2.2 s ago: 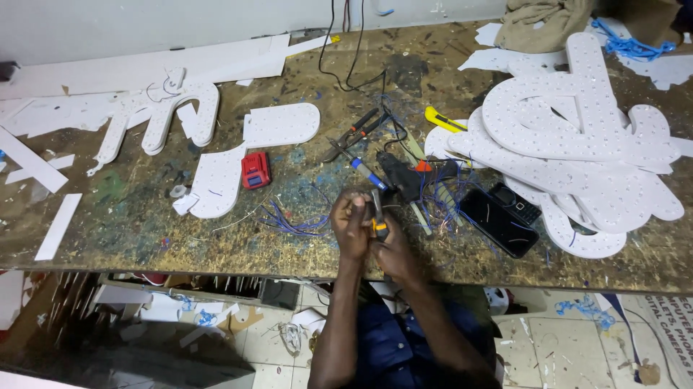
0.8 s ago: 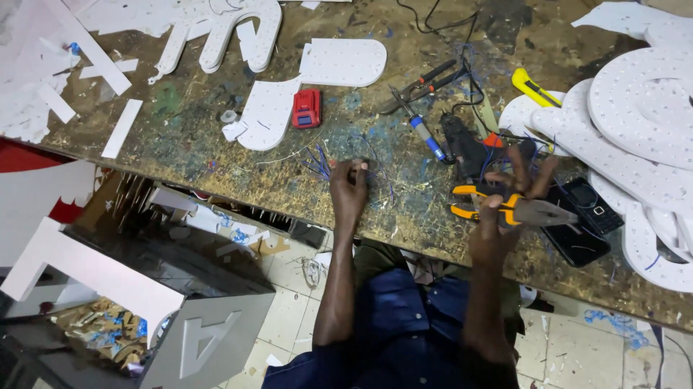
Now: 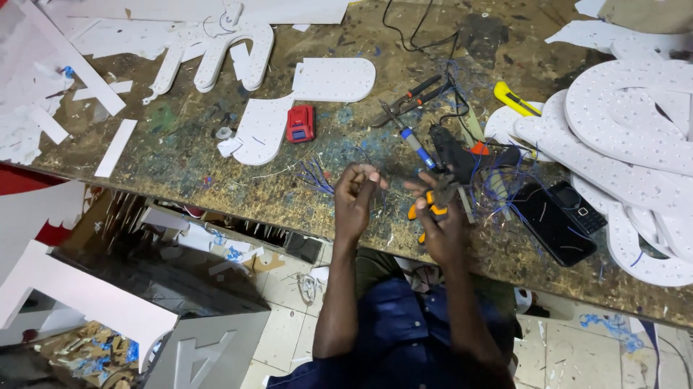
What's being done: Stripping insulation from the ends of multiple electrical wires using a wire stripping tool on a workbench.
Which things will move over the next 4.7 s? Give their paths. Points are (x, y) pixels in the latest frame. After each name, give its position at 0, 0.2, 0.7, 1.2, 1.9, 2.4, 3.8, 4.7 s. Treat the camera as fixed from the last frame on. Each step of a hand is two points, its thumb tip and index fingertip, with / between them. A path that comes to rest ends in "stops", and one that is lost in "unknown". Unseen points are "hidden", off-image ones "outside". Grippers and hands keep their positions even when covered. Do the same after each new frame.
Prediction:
orange-handled pliers: (433, 202) (431, 202) (453, 207) (438, 225) (446, 226) (435, 218) (435, 206) (420, 206)
thin grey wire: (388, 177) (386, 183) (412, 195) (425, 220) (429, 227) (422, 220) (416, 183) (407, 189)
left hand: (373, 171)/(378, 171) (369, 174)/(370, 173) (402, 203)/(402, 201) (428, 228)/(434, 224) (425, 228)/(431, 223) (417, 223)/(423, 226) (406, 194)/(415, 188) (389, 178)/(403, 189)
right hand: (420, 200)/(421, 175) (412, 201)/(414, 175) (434, 208)/(438, 181) (427, 221)/(415, 208) (422, 223)/(432, 210) (424, 213)/(427, 192) (420, 216)/(420, 204) (406, 216)/(414, 195)

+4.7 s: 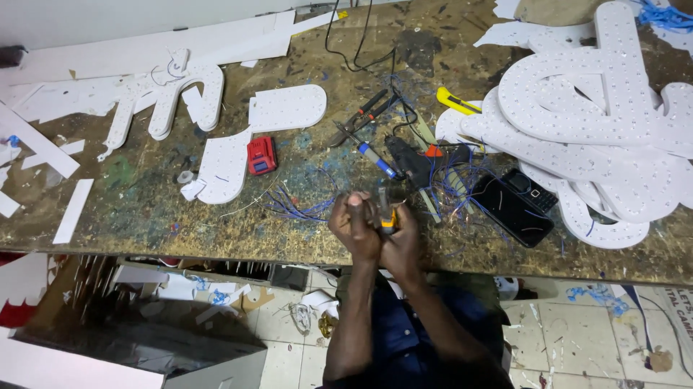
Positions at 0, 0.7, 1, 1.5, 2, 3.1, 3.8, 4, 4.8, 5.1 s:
orange-handled pliers: (387, 216) (457, 198) (416, 212) (405, 219) (410, 219) (409, 226) (387, 229) (404, 221) (488, 202) (418, 205)
thin grey wire: (368, 202) (391, 199) (389, 214) (384, 207) (397, 225) (387, 232) (344, 218) (330, 200) (431, 184) hidden
left hand: (349, 195)/(365, 203) (383, 202)/(390, 199) (383, 222)/(390, 217) (383, 204)/(388, 201) (398, 225)/(401, 221) (386, 228)/(393, 226) (359, 218)/(373, 224) (321, 195)/(327, 198) (431, 176)/(415, 155) (326, 205)/(329, 204)
right hand: (375, 228)/(379, 206) (445, 186)/(445, 188) (395, 206)/(396, 205) (390, 216)/(387, 215) (383, 227)/(398, 201) (392, 212)/(403, 217) (376, 229)/(370, 216) (386, 217)/(392, 215) (475, 189)/(480, 181) (399, 205)/(401, 189)

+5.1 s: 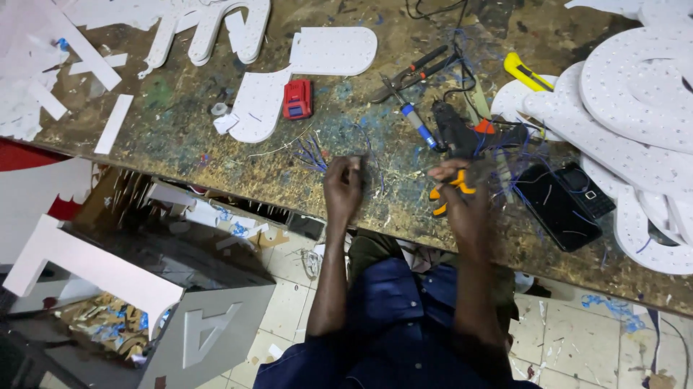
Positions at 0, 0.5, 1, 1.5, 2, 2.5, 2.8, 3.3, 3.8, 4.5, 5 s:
orange-handled pliers: (457, 185) (426, 183) (414, 193) (450, 183) (419, 190) (441, 210) (445, 215) (447, 213) (478, 202) (405, 195) (410, 194)
thin blue wire: hidden (368, 174) (384, 184) (296, 160) (361, 166) (402, 197) (409, 200) (410, 202) (403, 183) (363, 177) (372, 171)
left hand: (357, 166)/(361, 166) (359, 178)/(361, 175) (380, 183)/(380, 180) (268, 161)/(271, 161) (354, 170)/(358, 162) (399, 199)/(403, 197) (402, 204)/(410, 199) (405, 204)/(408, 207) (375, 183)/(381, 185) (342, 178)/(353, 179) (372, 179)/(382, 180)
right hand: (436, 181)/(443, 163) (411, 178)/(409, 170) (396, 185)/(397, 182) (434, 169)/(436, 169) (400, 183)/(403, 160) (415, 195)/(421, 197) (420, 197)/(429, 200) (420, 199)/(434, 200) (454, 188)/(474, 197) (387, 201)/(389, 189) (393, 194)/(393, 181)

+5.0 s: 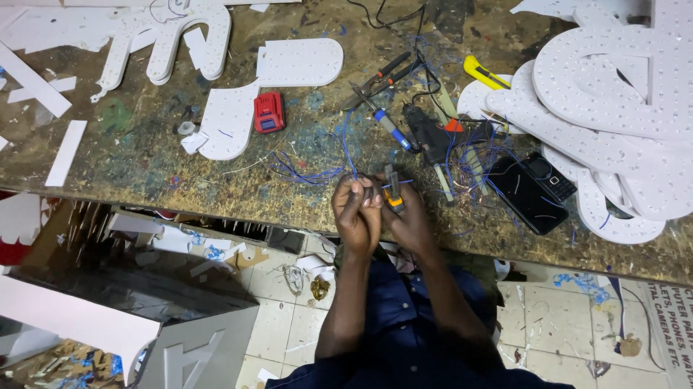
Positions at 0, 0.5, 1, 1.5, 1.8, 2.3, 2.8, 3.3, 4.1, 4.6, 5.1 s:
orange-handled pliers: (393, 192) (394, 192) (409, 195) (484, 192) (447, 178) (486, 194) (424, 184) (427, 198) (421, 203) (396, 210) (440, 193)
thin blue wire: (354, 173) (361, 173) (344, 162) (459, 149) hidden hidden hidden hidden hidden hidden hidden
thin white wire: hidden hidden hidden hidden hidden hidden (395, 164) (415, 203) (403, 207) (370, 199) (322, 174)
left hand: (355, 181)/(365, 181) (363, 181)/(375, 183) (337, 161)/(343, 162) (456, 148)/(444, 140) (388, 157)/(387, 149) (381, 142)/(374, 138) (388, 164)/(391, 161) (417, 204)/(421, 202) (399, 205)/(395, 202) (370, 197)/(376, 201) (309, 167)/(312, 171)
right hand: (376, 194)/(374, 181) (385, 196)/(382, 199) (397, 181)/(419, 179) (473, 164)/(486, 169) (431, 168)/(432, 169) (464, 175)/(499, 157) (406, 180)/(412, 157) (409, 202)/(420, 171) (400, 186)/(415, 189) (367, 212)/(380, 205) (421, 182)/(454, 174)

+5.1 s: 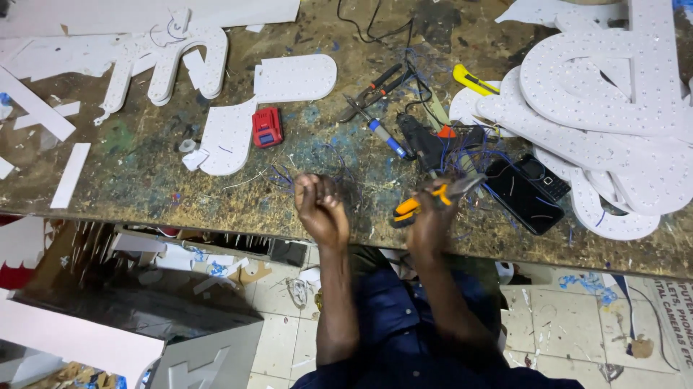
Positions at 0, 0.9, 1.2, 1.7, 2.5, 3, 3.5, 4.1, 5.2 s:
orange-handled pliers: (435, 198) (403, 187) (412, 182) (423, 182) (414, 187) (406, 192) (404, 192) (381, 200) (523, 200)
thin white wire: (319, 184) (373, 176) (377, 182) (387, 187) (403, 184) (402, 183) (399, 184) (371, 187) hidden
left hand: (306, 178)/(310, 182) (363, 182)/(365, 187) (366, 194)/(366, 208) (373, 197)/(372, 206) (401, 183)/(406, 177) (398, 186)/(398, 188) (391, 183)/(390, 206) (360, 175)/(366, 182) (385, 166)/(386, 161)
right hand: (416, 188)/(449, 179) (385, 192)/(388, 166) (399, 190)/(407, 162) (408, 180)/(415, 163) (400, 187)/(401, 193) (397, 192)/(399, 173) (391, 195)/(397, 184) (372, 212)/(371, 203) (543, 175)/(536, 187)

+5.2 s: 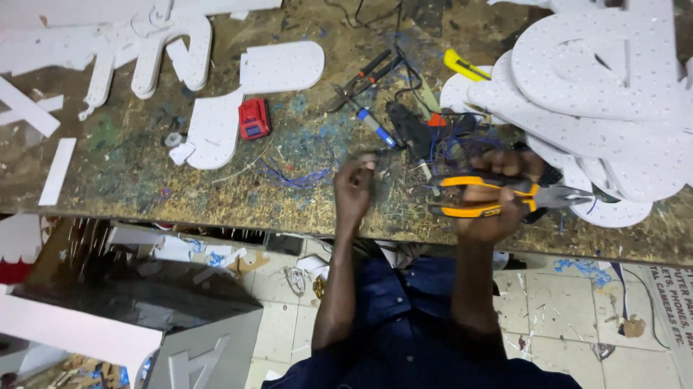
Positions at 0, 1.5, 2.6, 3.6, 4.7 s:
orange-handled pliers: (509, 196) (395, 185) (398, 201) (400, 196) (405, 190)
thin blue wire: hidden (330, 162) (356, 187) (344, 173) (333, 159)
left hand: (374, 161)/(374, 157) (328, 165)/(326, 169) (384, 206)/(389, 206) (380, 174)/(381, 172) (331, 168)/(339, 155)
right hand: (529, 170)/(522, 182) (376, 184)/(374, 166) (380, 190)/(384, 179) (377, 203)/(384, 197) (409, 170)/(397, 163)

